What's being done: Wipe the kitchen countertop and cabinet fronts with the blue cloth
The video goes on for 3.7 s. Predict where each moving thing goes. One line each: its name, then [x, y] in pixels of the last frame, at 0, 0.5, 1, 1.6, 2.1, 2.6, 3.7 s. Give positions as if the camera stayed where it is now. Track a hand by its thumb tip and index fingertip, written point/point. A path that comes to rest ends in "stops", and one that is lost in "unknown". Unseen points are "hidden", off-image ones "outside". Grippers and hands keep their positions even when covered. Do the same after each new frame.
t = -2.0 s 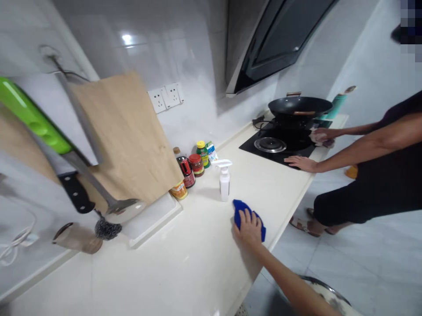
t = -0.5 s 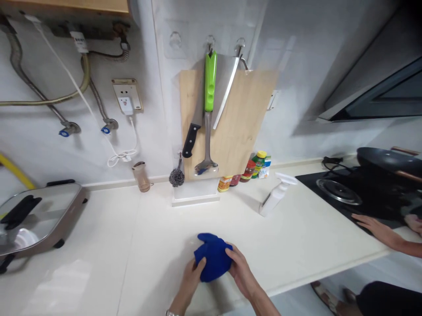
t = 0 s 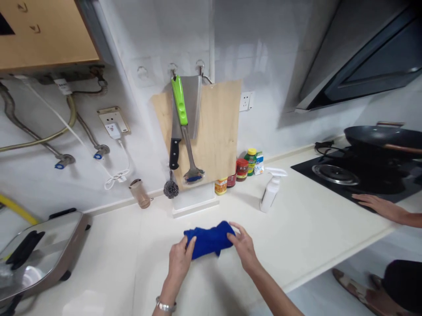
blue cloth: [210, 240] [206, 262] [207, 266] [216, 255] [231, 218] [237, 202] [219, 265]
left hand: [193, 238]/[192, 248] [174, 284]/[172, 277] [216, 274]/[219, 257] [228, 259]/[228, 241] [242, 219]/[241, 207] [245, 197]/[241, 189] [230, 284]/[231, 262]
right hand: [228, 234]/[229, 225] [254, 261]/[252, 255] [261, 264]/[255, 255] [282, 265]/[277, 255] [280, 268]/[276, 256] [281, 270]/[275, 255] [283, 267]/[280, 258]

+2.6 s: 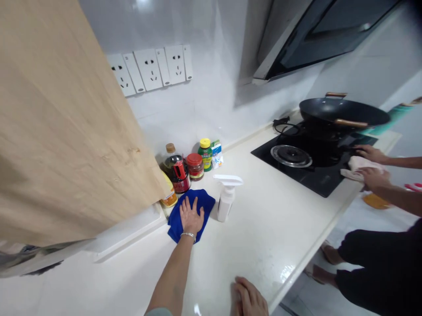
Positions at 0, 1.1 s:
blue cloth: [191, 215] outside
left hand: [200, 208]/[196, 198] outside

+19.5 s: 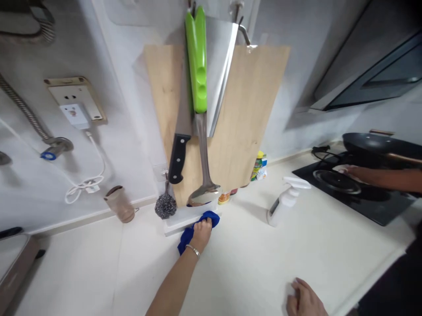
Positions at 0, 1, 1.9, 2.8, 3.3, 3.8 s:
blue cloth: [198, 232] [171, 250] [198, 230] [175, 248] [184, 242] [207, 228]
left hand: [207, 225]/[208, 221] [179, 235]/[180, 229] [207, 224]/[208, 220] [183, 232]/[183, 227] [194, 229]/[194, 226] [217, 219]/[217, 214]

